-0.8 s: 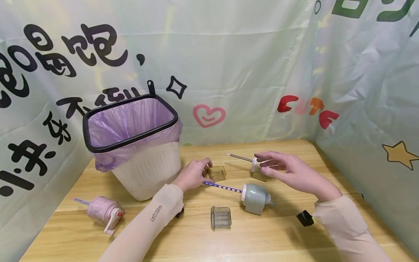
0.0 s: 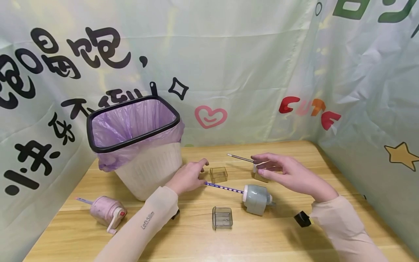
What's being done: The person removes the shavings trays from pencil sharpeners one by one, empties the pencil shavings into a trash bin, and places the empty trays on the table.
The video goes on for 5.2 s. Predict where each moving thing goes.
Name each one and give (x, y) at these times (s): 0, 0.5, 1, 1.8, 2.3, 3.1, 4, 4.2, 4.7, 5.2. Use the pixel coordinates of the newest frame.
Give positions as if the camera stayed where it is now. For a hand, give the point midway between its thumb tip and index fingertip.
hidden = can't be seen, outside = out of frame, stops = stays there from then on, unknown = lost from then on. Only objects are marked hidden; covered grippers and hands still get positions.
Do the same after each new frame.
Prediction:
left hand: (211, 175) (200, 178) (182, 190) (137, 191) (104, 198) (79, 219) (90, 222) (92, 222) (97, 222) (98, 224)
right hand: (259, 167) (251, 169) (235, 172) (202, 185) (182, 196) (149, 206) (126, 216) (121, 218) (113, 215) (110, 213)

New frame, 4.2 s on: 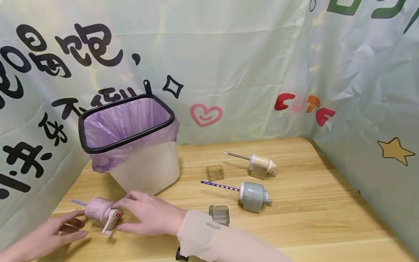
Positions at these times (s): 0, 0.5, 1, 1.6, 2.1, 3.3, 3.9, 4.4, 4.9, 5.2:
pink pencil sharpener with pencil: (102, 212) (102, 212) (98, 212) (99, 211) (99, 212) (109, 215) (122, 214) (162, 210) (200, 206) (216, 200)
clear pinkish shavings tray: hidden hidden hidden hidden hidden hidden (129, 224) (167, 221) (199, 218) (213, 214)
left hand: (86, 223) (92, 224) (93, 225) (93, 225) (94, 227) (106, 231) (122, 228) (144, 220) (170, 212) (187, 208)
right hand: (116, 220) (108, 216) (105, 214) (102, 214) (101, 215) (115, 215) (136, 210) (175, 205) (210, 203) (226, 197)

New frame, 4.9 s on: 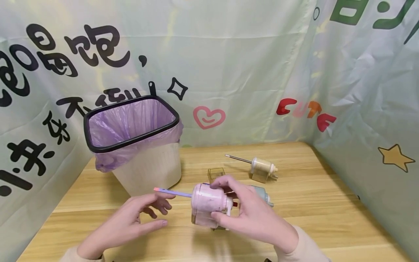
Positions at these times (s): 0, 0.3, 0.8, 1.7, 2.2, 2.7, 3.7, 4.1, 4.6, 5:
pink pencil sharpener with pencil: (210, 204) (224, 200) (238, 192) (229, 200) (227, 201) stops
clear pinkish shavings tray: (203, 219) (217, 215) (230, 208) (223, 216) (221, 218) stops
left hand: (173, 212) (191, 209) (211, 202) (220, 206) (221, 207) (220, 208) (218, 208) stops
right hand: (214, 203) (230, 199) (245, 191) (236, 198) (234, 201) stops

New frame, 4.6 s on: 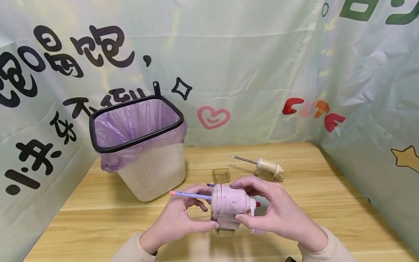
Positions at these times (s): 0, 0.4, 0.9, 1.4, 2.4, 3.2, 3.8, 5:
pink pencil sharpener with pencil: (230, 205) (231, 205) (231, 203) (233, 203) (244, 196) (255, 189) (268, 177) (300, 186)
clear pinkish shavings tray: (224, 221) (224, 222) (223, 219) (222, 219) (220, 206) (217, 198) stops
left hand: (221, 210) (222, 212) (221, 209) (221, 211) (217, 204) (213, 201) stops
right hand: (237, 205) (238, 206) (239, 204) (240, 204) (250, 197) (261, 189) (274, 177) (308, 185)

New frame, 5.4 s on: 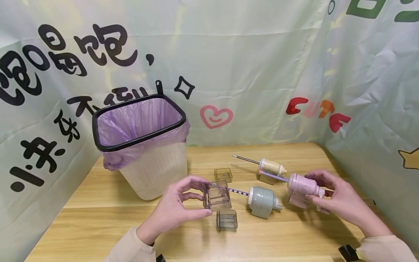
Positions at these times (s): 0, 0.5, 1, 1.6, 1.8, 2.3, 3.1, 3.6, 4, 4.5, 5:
pink pencil sharpener with pencil: (304, 190) (304, 192) (302, 192) (299, 200) stops
clear pinkish shavings tray: (217, 196) (216, 196) (215, 194) (202, 184) (194, 179) (179, 166) (145, 143) (135, 133) (126, 128) (120, 122) (117, 119)
left hand: (213, 198) (213, 198) (212, 197) (197, 187) (189, 181) (173, 168) (139, 145) (127, 136) (118, 130) (112, 124) (110, 118)
right hand: (310, 188) (310, 190) (310, 193) (307, 182) (304, 173) (282, 158) (237, 139) (217, 132) (201, 125) (187, 117) (182, 114)

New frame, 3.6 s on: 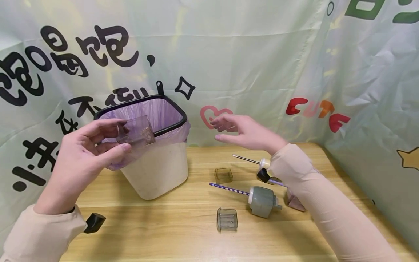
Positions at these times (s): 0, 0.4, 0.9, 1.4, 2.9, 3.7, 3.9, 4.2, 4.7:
clear pinkish shavings tray: (136, 133) (128, 128) (122, 122) (118, 119) (125, 119) (125, 120) (126, 119) (126, 118) (132, 115)
left hand: (128, 136) (120, 130) (114, 124) (112, 119) (125, 119) (129, 119) (128, 117) (130, 114) (135, 115)
right hand: (217, 132) (202, 125) (187, 117) (183, 114) stops

